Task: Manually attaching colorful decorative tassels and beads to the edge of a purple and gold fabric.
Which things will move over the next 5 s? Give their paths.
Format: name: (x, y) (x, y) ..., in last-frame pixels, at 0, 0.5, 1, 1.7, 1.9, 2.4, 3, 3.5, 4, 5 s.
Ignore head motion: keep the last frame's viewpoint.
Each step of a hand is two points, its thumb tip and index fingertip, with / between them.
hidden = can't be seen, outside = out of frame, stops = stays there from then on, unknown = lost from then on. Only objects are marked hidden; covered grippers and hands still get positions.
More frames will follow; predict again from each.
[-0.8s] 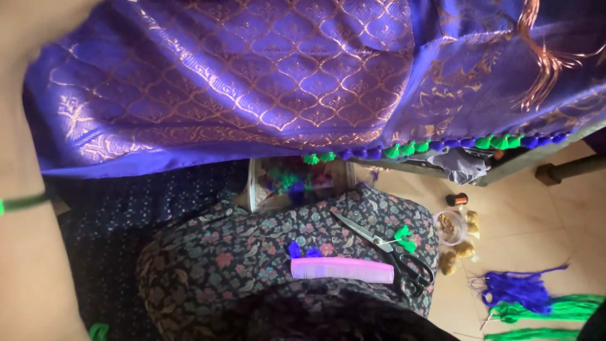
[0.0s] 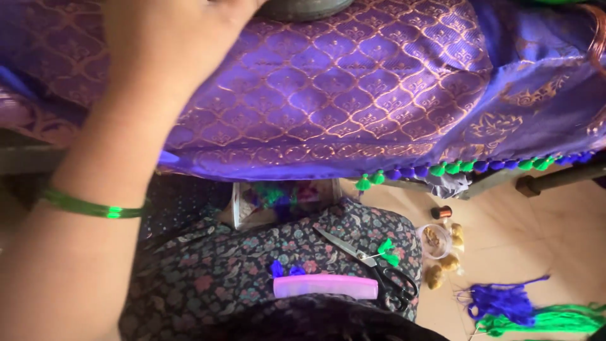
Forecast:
purple and gold fabric: hidden hidden (293, 98) (291, 107) (302, 117) (308, 107) (301, 113) (250, 136) stops
green thread skein with needle: outside outside outside outside outside outside outside outside (554, 326) outside

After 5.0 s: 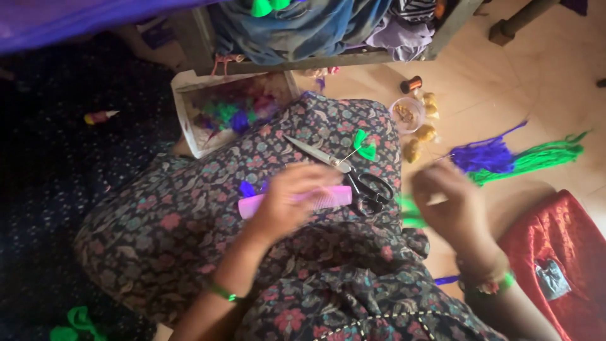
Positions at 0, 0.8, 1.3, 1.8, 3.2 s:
green thread skein with needle: hidden (350, 141) (209, 163) (166, 178) (122, 234)
small green tassel bow: (364, 146) (364, 146) (364, 146) (364, 146) (294, 184)
left hand: (326, 196)/(329, 171) (225, 191)/(218, 195) (275, 185)/(269, 172) (36, 201)/(46, 198) (5, 253)/outside

